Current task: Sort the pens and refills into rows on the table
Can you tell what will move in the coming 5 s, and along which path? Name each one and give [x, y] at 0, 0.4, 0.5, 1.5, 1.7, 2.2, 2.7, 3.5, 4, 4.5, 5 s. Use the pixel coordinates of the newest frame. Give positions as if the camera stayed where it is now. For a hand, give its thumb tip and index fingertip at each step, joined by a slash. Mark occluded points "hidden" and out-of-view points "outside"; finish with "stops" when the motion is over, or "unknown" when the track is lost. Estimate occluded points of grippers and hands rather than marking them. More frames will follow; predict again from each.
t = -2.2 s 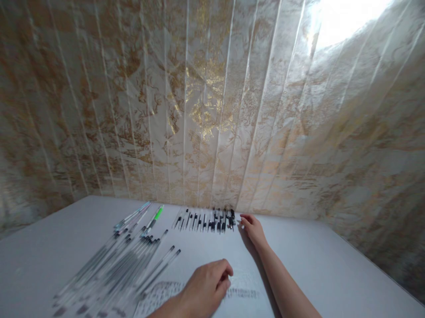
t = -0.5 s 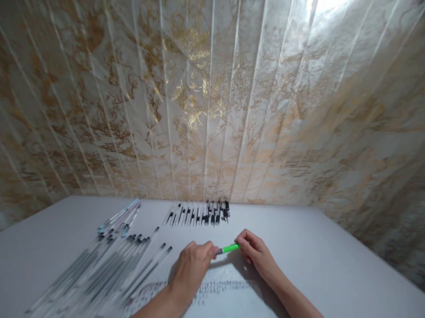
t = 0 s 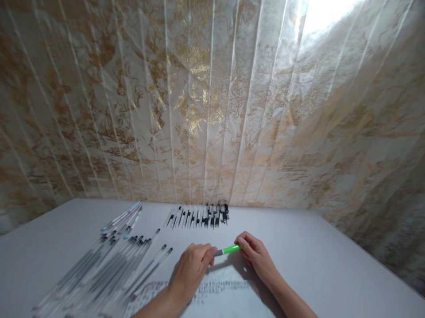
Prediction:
green pen barrel: [230, 250] [230, 254] [228, 251] [231, 245] [231, 247] [241, 237] [243, 213] [226, 221] [214, 241] [242, 218] [229, 218]
gray pen grip section: [218, 253] [214, 259] [214, 256] [209, 256] [210, 256] [212, 253] [208, 252] [208, 249] [206, 242] hidden hidden
short dark pen refill: hidden hidden hidden [221, 249] [220, 252] [225, 248] [220, 243] [217, 233] [222, 264] hidden hidden
left hand: [215, 246]/[212, 268] [218, 262]/[220, 258] [220, 254]/[220, 264] [219, 253]/[219, 258] [218, 254]/[222, 254] [215, 253]/[220, 255] [214, 252]/[217, 253] [215, 246]/[216, 249] [207, 231]/[207, 234] [208, 240]/[210, 238] [210, 242]/[212, 240]
right hand: [238, 237]/[237, 248] [235, 239]/[235, 250] [236, 239]/[232, 243] [233, 244]/[233, 246] [233, 244]/[233, 247] [247, 230]/[244, 238] [240, 210]/[243, 214] [221, 212]/[226, 219] [201, 244]/[207, 244] [243, 222]/[244, 222] [234, 224]/[232, 222]

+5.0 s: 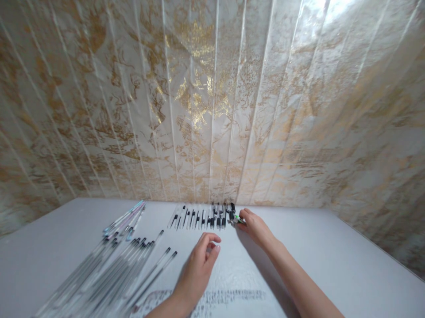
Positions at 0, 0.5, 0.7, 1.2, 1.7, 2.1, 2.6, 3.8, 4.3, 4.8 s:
green pen barrel: [237, 218] [249, 216] [244, 210] [244, 211] [258, 215] [252, 213] [246, 209] [240, 209] stops
short dark pen refill: hidden hidden [270, 228] [265, 226] [261, 224] [255, 223] [245, 221] hidden [243, 224] [244, 224]
left hand: [218, 246]/[220, 244] [218, 247]/[221, 245] [218, 247]/[221, 245] [218, 250]/[222, 248] [220, 251]/[223, 250] [220, 252]/[224, 251] [220, 253]/[226, 253] [220, 257]/[226, 256] [219, 257]/[227, 257] [209, 245]/[215, 244]
right hand: [242, 224]/[240, 222] [253, 222]/[250, 222] [247, 213]/[246, 214] [248, 212]/[248, 215] [272, 232]/[270, 229] [259, 224]/[257, 218] [243, 218]/[249, 212] [240, 213]/[243, 209] [246, 211]/[245, 209] [256, 212]/[252, 214]

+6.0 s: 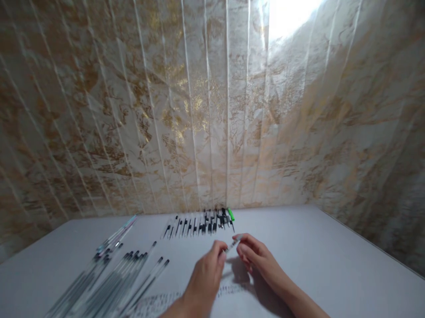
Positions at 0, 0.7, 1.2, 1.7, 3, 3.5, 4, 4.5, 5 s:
white pen barrel: [232, 246] [231, 250] [230, 247] [225, 248] [228, 245] [224, 249] [228, 249] [262, 237] [253, 247]
left hand: [222, 251]/[227, 251] [222, 257]/[220, 259] [214, 243]/[211, 265] [213, 240]/[209, 257] unknown
right hand: [241, 243]/[234, 240] [243, 234]/[241, 241] [247, 234]/[249, 258] [238, 245]/[244, 257] [243, 235]/[249, 259] [235, 247]/[242, 261] [239, 242]/[242, 249] [270, 223]/[268, 231] [252, 228]/[252, 228]

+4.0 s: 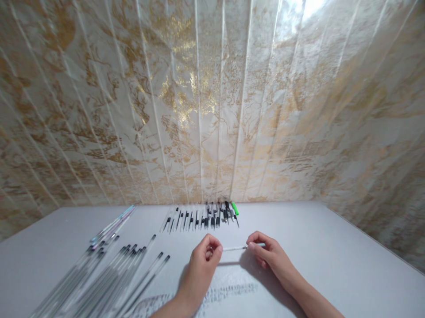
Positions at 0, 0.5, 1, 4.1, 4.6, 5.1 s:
white pen barrel: [235, 248] [272, 236] [262, 247] [239, 218] stops
black ink refill: hidden [245, 249] hidden [240, 217] stops
left hand: [222, 246]/[221, 252] [228, 257]/[229, 263] unknown
right hand: [247, 241]/[249, 247] [282, 223]/[278, 230] [262, 226]/[259, 226] [204, 249]/[201, 245] [208, 255]/[197, 245] [214, 246]/[206, 244]

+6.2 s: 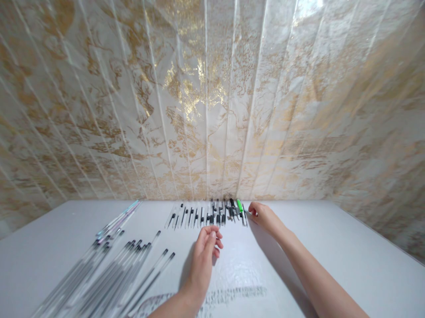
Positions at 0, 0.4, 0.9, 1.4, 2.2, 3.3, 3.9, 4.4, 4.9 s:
pink pen barrel: [121, 222] [121, 222] [121, 222] [121, 222] [130, 215] [247, 259] [238, 247] [231, 241] [235, 238]
left hand: [218, 230]/[219, 232] [220, 232]/[221, 234] [221, 237]/[224, 237] [222, 238]/[225, 238] [131, 217]/[123, 222] [239, 262]/[243, 269] [226, 246]/[224, 254] [217, 232]/[214, 249] [215, 230]/[211, 245]
right hand: [255, 216]/[249, 213] [243, 217]/[244, 210] [247, 219]/[245, 211] [247, 217]/[245, 211] [254, 203]/[251, 204] [240, 239]/[251, 259] [246, 236]/[262, 254] [243, 242]/[247, 250] [244, 241]/[246, 247]

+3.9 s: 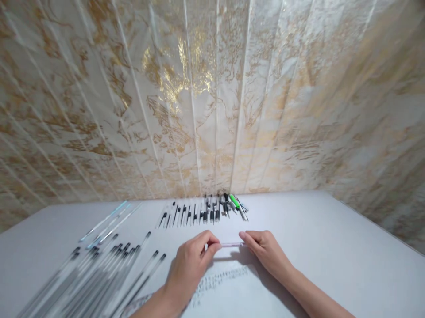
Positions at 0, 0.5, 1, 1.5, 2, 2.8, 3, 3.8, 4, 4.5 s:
pink pen barrel: [230, 245] [223, 238] [227, 235] [228, 232] [253, 221] [287, 218] [265, 226] [245, 250] [270, 235] [254, 220]
black ink refill: hidden hidden hidden hidden [226, 234] [224, 230] [226, 231] [248, 236] [270, 230] [261, 223]
left hand: [219, 244]/[217, 252] [209, 230]/[206, 247] [207, 227]/[204, 243] [209, 232]/[207, 238] [215, 240]/[214, 247] [211, 237]/[211, 244] [213, 238]/[212, 243] [228, 259]/[234, 263] [227, 259]/[233, 265] [227, 259]/[233, 266]
right hand: [239, 231]/[256, 248] [236, 237]/[241, 245] [237, 237]/[240, 243] [240, 231]/[242, 234] [267, 209]/[262, 216] [303, 200]/[298, 212] [273, 205]/[270, 210] [243, 223]/[245, 236] [258, 211]/[266, 225] [256, 225]/[256, 214]

